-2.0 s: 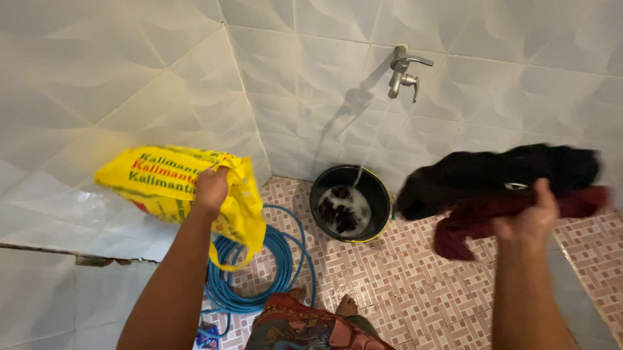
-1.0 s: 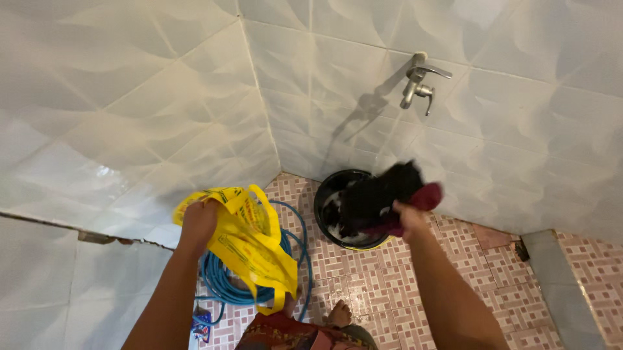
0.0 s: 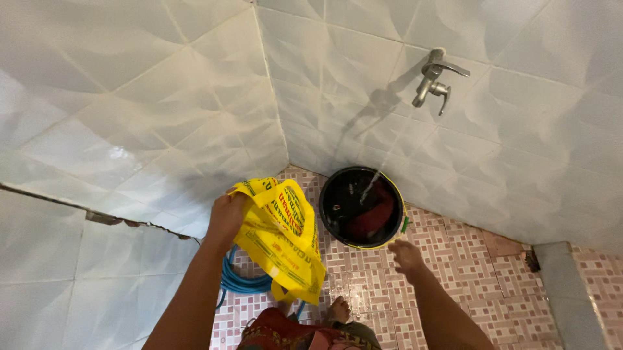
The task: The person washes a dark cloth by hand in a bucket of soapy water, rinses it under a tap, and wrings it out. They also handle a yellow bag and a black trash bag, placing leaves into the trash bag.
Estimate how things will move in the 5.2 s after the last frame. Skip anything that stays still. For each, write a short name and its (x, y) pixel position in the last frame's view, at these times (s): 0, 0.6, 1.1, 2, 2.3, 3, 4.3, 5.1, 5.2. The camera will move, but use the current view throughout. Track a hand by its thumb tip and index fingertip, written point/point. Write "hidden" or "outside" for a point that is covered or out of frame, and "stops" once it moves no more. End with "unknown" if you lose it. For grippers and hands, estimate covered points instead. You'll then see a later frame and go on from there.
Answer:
yellow printed tote bag: (276, 233) (298, 221) (334, 227) (408, 335) outside outside outside outside outside
left hand: (242, 195)/(251, 196) (299, 175)/(305, 179) (290, 191)/(289, 181) (391, 263)/(393, 252) (426, 276)/(430, 272) outside outside (484, 306)/(479, 320) (503, 322)/(490, 329)
right hand: (388, 246)/(391, 240) (329, 256)/(338, 240) (407, 241)/(408, 229) outside outside outside (438, 266)/(426, 261) (412, 278)/(405, 278) (417, 289)/(411, 289)

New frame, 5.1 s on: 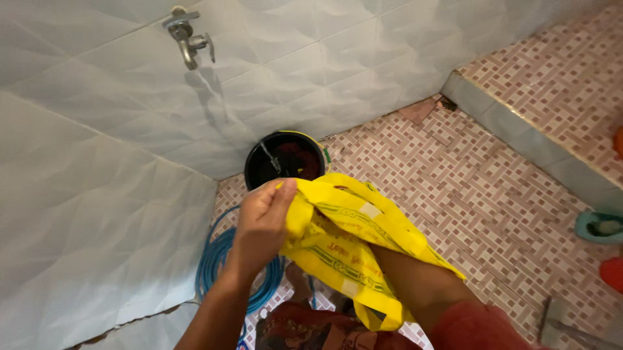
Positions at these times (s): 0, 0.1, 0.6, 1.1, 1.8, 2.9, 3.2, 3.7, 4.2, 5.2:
yellow printed tote bag: (350, 243) (363, 243) (466, 278) (435, 174) (451, 120) (485, 129) (485, 128) (451, 133) (361, 216) (221, 279)
left hand: (290, 185)/(306, 196) (315, 184)/(324, 195) (467, 218)/(455, 219) (461, 128)/(450, 132) (453, 78)/(443, 88) (483, 126)/(476, 133) (481, 117)/(474, 125) (429, 131)/(422, 138) (349, 243)/(349, 242) (314, 251)/(312, 249)
right hand: (324, 196)/(320, 200) (333, 200)/(330, 203) (409, 239)/(406, 242) (597, 189)/(586, 191) (554, 83)/(551, 85) (500, 51)/(498, 48) (502, 52)/(501, 50) (521, 54)/(517, 56) (449, 87)/(447, 94) (440, 126)/(439, 130)

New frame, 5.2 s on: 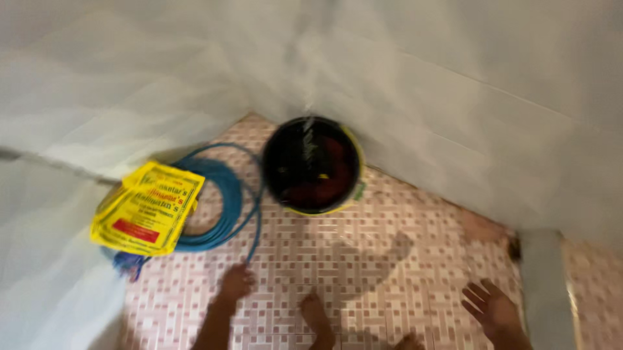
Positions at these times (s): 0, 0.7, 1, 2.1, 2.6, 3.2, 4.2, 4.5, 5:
left hand: (254, 264)/(255, 258) outside outside outside outside outside outside outside outside
right hand: (490, 283)/(483, 282) outside outside outside outside outside outside outside outside

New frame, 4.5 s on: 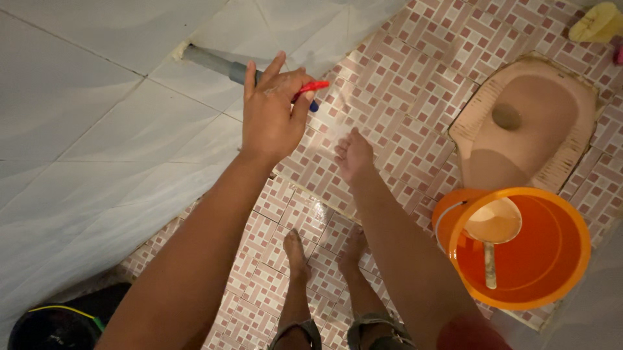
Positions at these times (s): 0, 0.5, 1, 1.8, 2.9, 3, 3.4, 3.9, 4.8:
red tap lever: (312, 87) (303, 71) (305, 81) (305, 81) (315, 83) (316, 88) (314, 89) (311, 84) (304, 78)
orange bucket: (514, 248) (514, 248) (514, 248) (514, 248) (499, 240) (491, 234) (424, 179) (336, 134) (341, 145)
cream water dipper: (493, 221) (493, 221) (493, 221) (493, 221) (484, 213) (477, 210) (418, 165) (345, 127) (339, 137)
left hand: (309, 93)/(314, 85) (302, 78)/(302, 70) (285, 83)/(282, 60) (330, 116)/(336, 119) (320, 81)/(317, 77) (320, 84)/(316, 88) (327, 87)/(316, 91) (323, 76)/(311, 83) (330, 98)/(312, 61)
right hand: (356, 129)/(343, 134) (360, 121)/(345, 125) (356, 101)/(330, 105) (341, 109)/(325, 115) (508, 286)/(531, 292) (489, 275)/(504, 276) (417, 225)/(430, 220) (366, 169)/(376, 161) (372, 205)/(389, 198)

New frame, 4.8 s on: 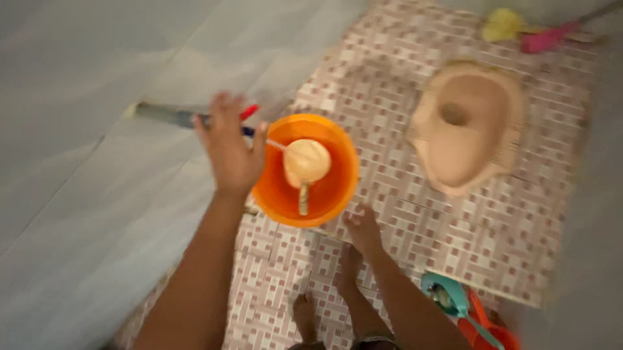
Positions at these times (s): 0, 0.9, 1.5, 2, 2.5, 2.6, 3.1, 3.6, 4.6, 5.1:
left hand: (264, 125)/(241, 97) outside outside outside outside outside outside outside (184, 219)/(190, 219) (181, 200)/(201, 186)

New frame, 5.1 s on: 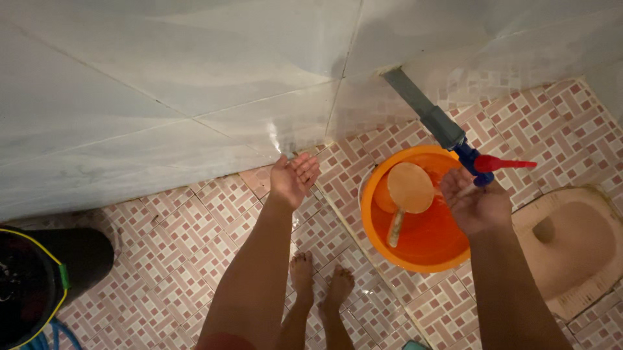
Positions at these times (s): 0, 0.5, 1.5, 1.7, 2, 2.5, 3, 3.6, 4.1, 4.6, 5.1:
cream water dipper: (410, 188) (410, 188) (409, 203) (387, 208) (366, 186) (338, 247) (314, 256) (334, 272) (332, 264) (415, 189) (397, 194)
left hand: (283, 156)/(309, 154) (309, 166)/(336, 165) (302, 185)/(326, 192) (324, 182)/(341, 184) (321, 183)/(334, 185) (297, 256)/(342, 265) (308, 281)/(300, 274) (318, 310)/(303, 284) (342, 296)/(344, 287) (304, 237)/(308, 233) (302, 249)/(311, 247)
right hand: (484, 171)/(476, 180) (365, 183)/(347, 177) (416, 250)/(409, 258) (392, 273)/(398, 264) (369, 254)/(376, 243) (353, 298)/(352, 294) (340, 271)/(332, 275) (349, 245)/(327, 252) (354, 307)/(353, 296) (418, 221)/(426, 208) (414, 220)/(413, 232)

